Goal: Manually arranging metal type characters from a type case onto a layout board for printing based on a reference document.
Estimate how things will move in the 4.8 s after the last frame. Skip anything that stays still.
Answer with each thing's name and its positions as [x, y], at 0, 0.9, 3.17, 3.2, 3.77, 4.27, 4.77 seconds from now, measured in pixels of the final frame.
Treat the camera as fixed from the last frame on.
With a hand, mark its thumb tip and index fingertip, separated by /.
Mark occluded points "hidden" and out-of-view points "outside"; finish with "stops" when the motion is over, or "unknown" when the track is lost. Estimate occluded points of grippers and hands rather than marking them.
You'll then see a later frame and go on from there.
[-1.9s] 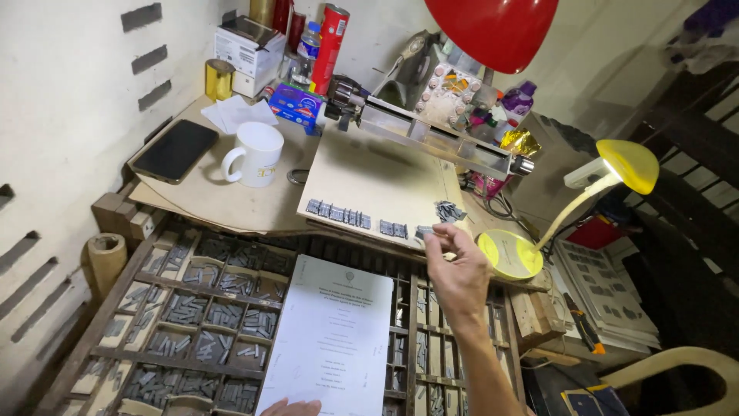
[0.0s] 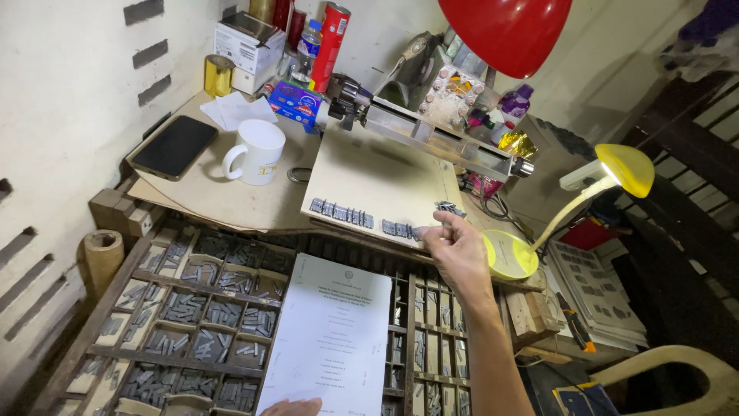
flat metal spacer: hidden hidden [449, 216] [449, 216] [433, 238] stops
right hand: [423, 231]/[437, 211] [426, 243]/[417, 230] [449, 230]/[451, 220] [448, 230]/[450, 220] [446, 245]/[446, 248] [447, 237]/[450, 240] [437, 235]/[440, 235]

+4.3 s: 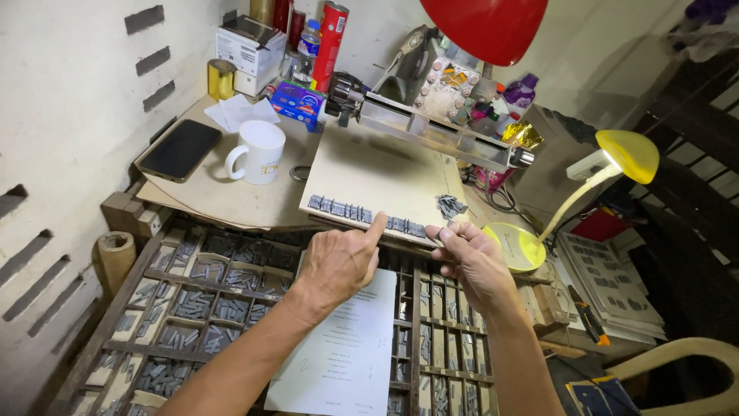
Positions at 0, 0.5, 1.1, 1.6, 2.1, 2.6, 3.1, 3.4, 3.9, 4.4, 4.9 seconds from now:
gathered metal type pieces: hidden hidden hidden hidden hidden hidden hidden hidden [198, 253] [380, 387] [382, 406]
left hand: [369, 249]/[380, 220] [373, 247]/[379, 219] [374, 247]/[378, 220] [258, 377]/[260, 384] [214, 261]/[216, 256] [209, 265]/[204, 265] [211, 260]/[215, 260] [203, 266]/[206, 263] [202, 252]/[202, 249] [377, 382]/[380, 385] [376, 398]/[382, 400]
right hand: [441, 230]/[446, 233] [432, 229]/[435, 229] [428, 224]/[422, 230] [479, 254]/[472, 261] [478, 390]/[479, 390] [469, 392]/[471, 396] [470, 394]/[469, 399] unknown

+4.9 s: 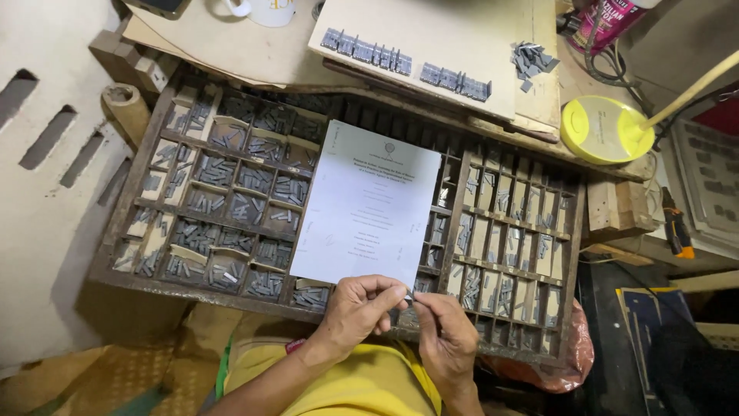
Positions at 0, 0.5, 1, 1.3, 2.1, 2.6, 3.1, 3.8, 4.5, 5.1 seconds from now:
gathered metal type pieces: [409, 298] [407, 301] [402, 298] [399, 297] [405, 301] [401, 297] [432, 322] [413, 309] stops
thin metal type piece: hidden hidden hidden hidden [459, 302] [457, 309] [434, 322] hidden hidden hidden
left hand: [403, 290]/[410, 292] [402, 309]/[407, 298] [390, 304]/[399, 295] [391, 306]/[401, 291] [393, 310]/[407, 299] [400, 307]/[404, 286] [414, 334]/[433, 319] [409, 318]/[417, 305] [407, 323]/[417, 297] [397, 314]/[415, 305]
right hand: [416, 308]/[416, 296] [473, 268]/[465, 262] [566, 221]/[559, 201] [566, 220]/[562, 205] [466, 310]/[458, 293] [466, 317]/[461, 305] [434, 325]/[422, 325] [482, 293]/[485, 276] [421, 316]/[409, 315] [531, 208]/[533, 197]

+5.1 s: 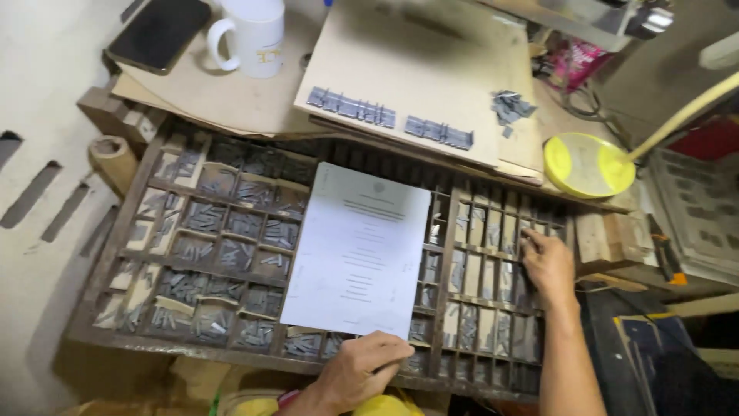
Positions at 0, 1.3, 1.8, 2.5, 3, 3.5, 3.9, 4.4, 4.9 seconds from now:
thin metal type piece: hidden hidden hidden hidden [486, 349] [436, 360] [431, 361] [416, 357] hidden
left hand: [395, 361]/[413, 351] [406, 359]/[409, 332] [405, 349]/[413, 337] [403, 361]/[404, 337] [402, 358]/[401, 330] [403, 356]/[402, 330] [403, 358]/[402, 333] [411, 350]/[425, 342] [411, 352]/[417, 346]
right hand: [523, 242]/[525, 230] [527, 246]/[523, 234] [529, 245]/[530, 232] [496, 343]/[491, 329] [489, 354]/[490, 354] [444, 364]/[443, 353] [441, 366]/[436, 356] [417, 362]/[410, 359] [444, 360]/[439, 353]

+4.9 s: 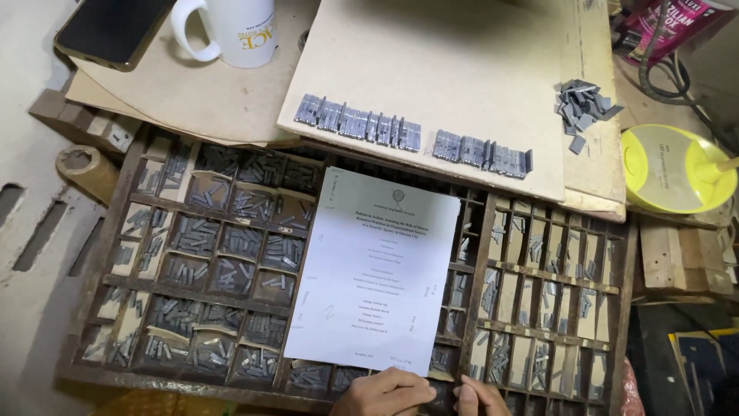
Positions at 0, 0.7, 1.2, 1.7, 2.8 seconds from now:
gathered metal type pieces: [432, 393] [426, 394] [423, 396] hidden [451, 415]
thin metal type piece: hidden hidden [556, 373] outside [454, 415]
left hand: [429, 409]/[436, 399] [418, 406]/[426, 386] [418, 405]/[421, 385] outside outside
right hand: [466, 384]/[460, 374] [553, 412]/[546, 400] [555, 380]/[556, 375] outside [457, 407]/[443, 403]

